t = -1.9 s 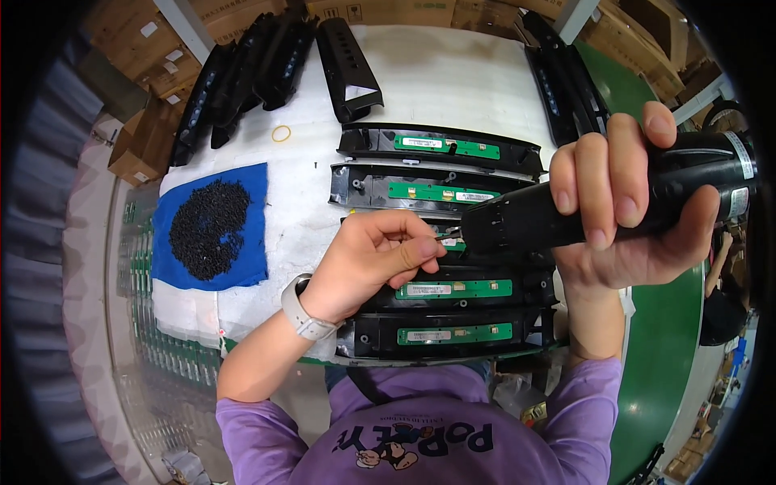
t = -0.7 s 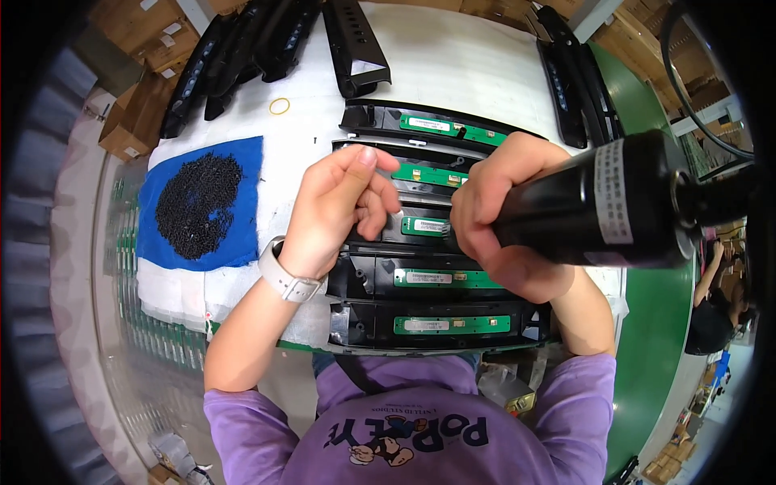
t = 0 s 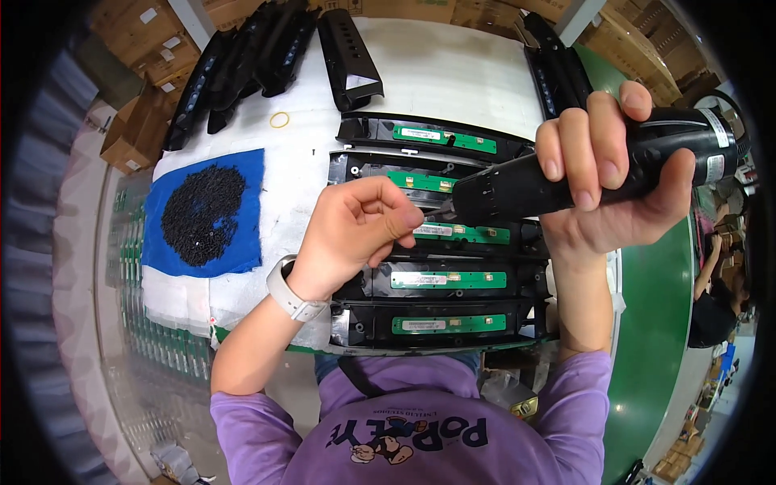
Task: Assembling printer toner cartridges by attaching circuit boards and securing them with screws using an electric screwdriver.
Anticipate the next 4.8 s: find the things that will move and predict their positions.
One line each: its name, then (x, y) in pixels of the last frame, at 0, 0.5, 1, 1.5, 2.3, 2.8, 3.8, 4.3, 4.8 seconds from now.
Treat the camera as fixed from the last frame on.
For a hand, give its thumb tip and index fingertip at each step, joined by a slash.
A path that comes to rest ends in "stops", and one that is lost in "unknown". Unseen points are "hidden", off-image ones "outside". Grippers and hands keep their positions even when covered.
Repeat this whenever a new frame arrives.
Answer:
black electric screwdriver: (594, 170) (587, 170) (564, 148) (505, 150) (558, 145) (572, 174) (647, 185) (641, 201) (624, 197)
left hand: (418, 213)/(408, 220) (421, 221)/(408, 221) (359, 162)/(373, 164) (332, 156)/(332, 137) (352, 163)/(357, 159) (434, 210)/(433, 219) (199, 213)/(190, 209) (195, 191)/(190, 195) (349, 150)/(362, 160)
right hand: (697, 174)/(635, 90) (689, 169)/(629, 92) (625, 125)/(545, 82) (437, 194)/(431, 142) (624, 150)/(533, 79) (692, 158)/(649, 105) (639, 208)/(600, 153) (608, 213)/(591, 173) (567, 203)/(571, 180)

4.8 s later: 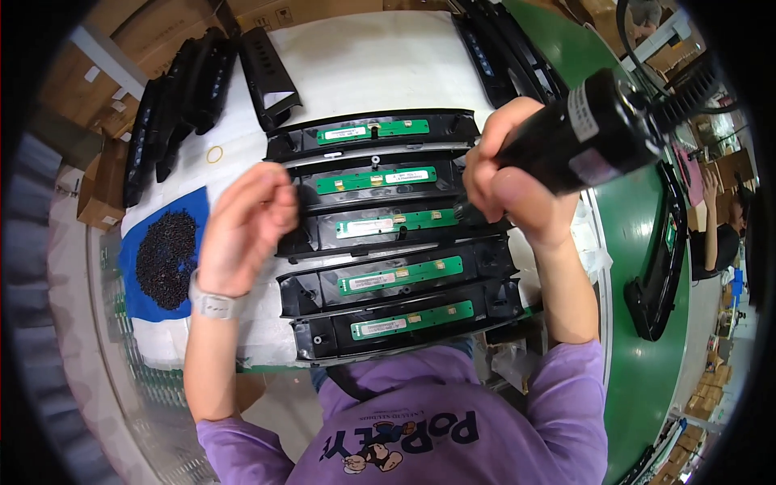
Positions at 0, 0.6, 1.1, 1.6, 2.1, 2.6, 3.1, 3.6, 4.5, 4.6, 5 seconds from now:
black electric screwdriver: (558, 148) (568, 200) (552, 207) (523, 218) (516, 246) (558, 221) (542, 225) (506, 246) (450, 314) (445, 336) (548, 232)
left hand: (267, 173)/(283, 179) (378, 238)/(389, 229) (382, 249)/(393, 245) (384, 279)/(384, 270) (389, 281)/(378, 278) (378, 253)/(378, 250) (373, 249)/(378, 248) (341, 218)/(361, 205) (343, 208)/(362, 226) (341, 211)/(358, 224) (365, 245)/(373, 231)
right hand: (483, 172)/(491, 144) (686, 235)/(644, 139) (664, 203)/(614, 131) (513, 270)/(462, 180) (414, 341)/(430, 261) (685, 236)/(634, 152) (680, 236)/(625, 148) (640, 234)/(540, 146) (374, 346)/(398, 293) (381, 357)/(389, 282) (682, 234)/(626, 151)

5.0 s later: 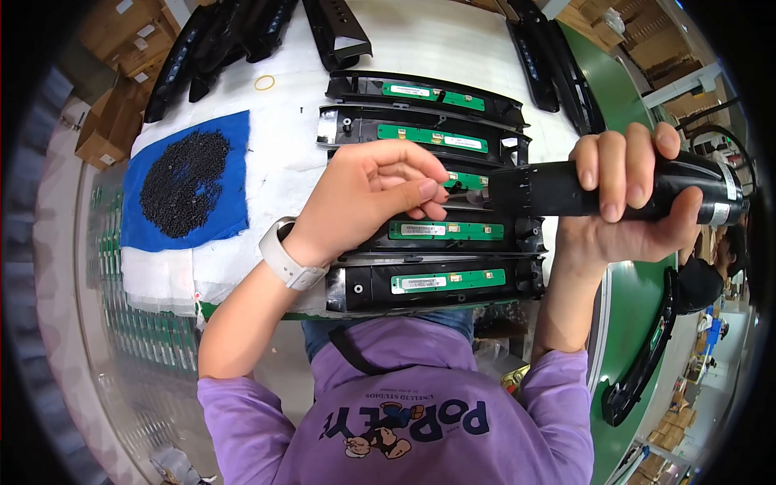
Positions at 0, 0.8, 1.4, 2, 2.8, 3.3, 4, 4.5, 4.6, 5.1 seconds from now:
black electric screwdriver: (618, 189) (581, 187) (497, 190) (537, 191) (609, 213) (654, 214) (631, 206) (641, 243) (637, 259) (615, 276)
left hand: (437, 185)/(443, 175) (305, 140)/(287, 114) (182, 163)/(176, 174) (295, 173)/(305, 184) (400, 220)/(406, 225) (389, 207)/(389, 210) (409, 207)/(413, 215) (413, 233)/(414, 231) (432, 262)/(435, 255) (428, 276)/(426, 261)
right hand: (703, 205)/(678, 137) (639, 204)/(563, 118) (424, 232)/(422, 159) (434, 248)/(427, 146) (688, 216)/(653, 141) (640, 225)/(612, 176) (584, 218)/(582, 192) (693, 273)/(670, 203) (699, 293)/(682, 226) (687, 305)/(671, 239)

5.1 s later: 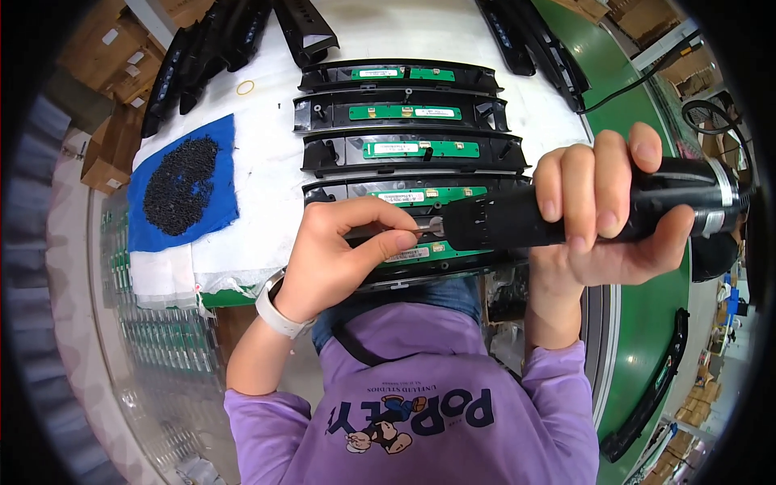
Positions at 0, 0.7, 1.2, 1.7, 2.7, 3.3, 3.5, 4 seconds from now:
black electric screwdriver: (594, 209) (596, 240) (571, 267) (607, 246) (595, 204) (586, 190) (585, 192) (566, 210)
left hand: (407, 245)/(404, 231) (412, 295)/(428, 252) (424, 284)/(429, 255) (187, 193)/(175, 196) (289, 177)/(305, 184) (364, 195)/(382, 202) (361, 203)/(378, 204) (373, 230)/(386, 220)
right hand: (691, 234)/(650, 151) (536, 305)/(528, 224) (541, 342)/(534, 253) (646, 290)/(623, 216) (678, 244)/(614, 148) (714, 232)/(657, 93) (699, 244)/(650, 116) (676, 243)/(621, 130)

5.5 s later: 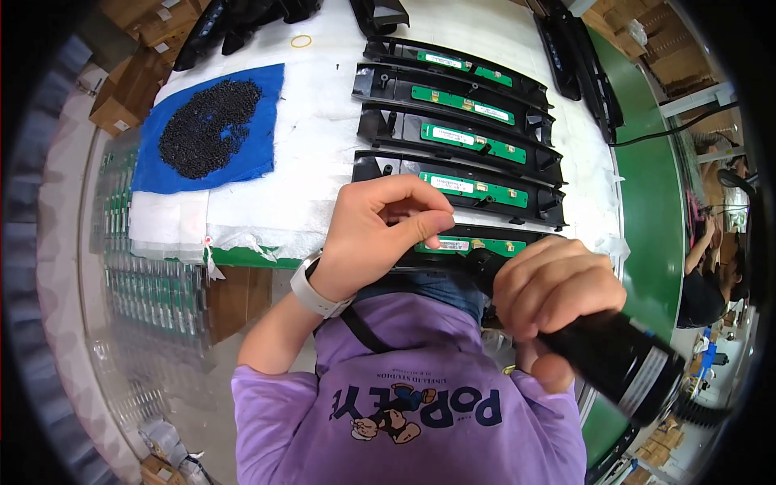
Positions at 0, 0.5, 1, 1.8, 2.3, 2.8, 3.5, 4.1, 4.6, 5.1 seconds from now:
black electric screwdriver: (576, 333) (620, 240) (601, 225) (554, 305) (546, 306) (591, 289) (590, 308) (557, 317) (529, 308) (589, 285)
left hand: (446, 218)/(448, 210) (434, 229)/(436, 215) (423, 230)/(426, 215) (405, 196)/(405, 182) (404, 194)/(406, 182) (418, 268)/(438, 240) (425, 261)/(430, 253) (381, 232)/(390, 221) (386, 217)/(392, 208) (385, 220)/(382, 206)
right hand: (531, 390)/(548, 326) (703, 289)/(696, 211) (694, 236)/(665, 171) (546, 400)/(541, 293) (535, 400)/(524, 295) (661, 384)/(678, 290) (616, 407)/(637, 317) (554, 399)/(567, 320) (431, 334)/(449, 289) (523, 358)/(516, 266)

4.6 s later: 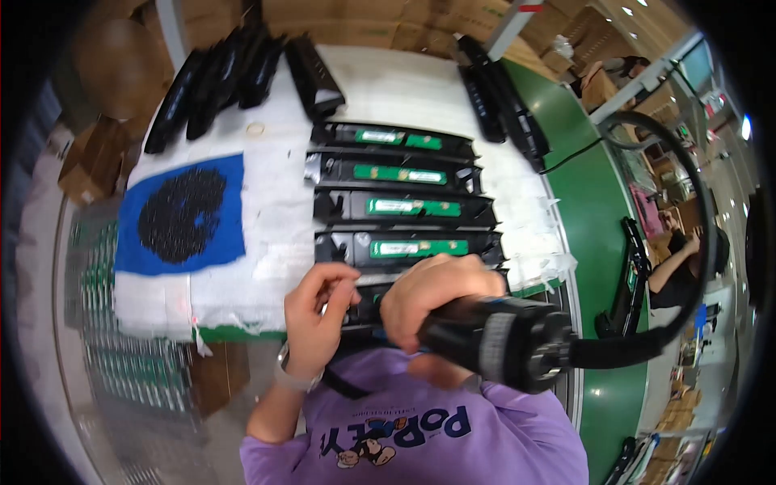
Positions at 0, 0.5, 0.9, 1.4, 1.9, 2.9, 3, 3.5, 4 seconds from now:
black electric screwdriver: (473, 333) (483, 304) (528, 299) (536, 326) (584, 346) (579, 341) (579, 338) (579, 333) (586, 331)
left hand: (349, 282)/(352, 275) (348, 285)/(344, 274) (375, 327)/(387, 316) (393, 341)/(403, 330) (458, 361)/(458, 312) (419, 326)/(417, 305) stops
right hand: (399, 368)/(406, 332) (472, 370)/(452, 305) (614, 308)/(585, 277) (612, 345)/(588, 306) (637, 352)/(625, 322) (571, 354)/(568, 303) (574, 351)/(568, 300) (579, 358)/(571, 302) (569, 365)/(563, 307)

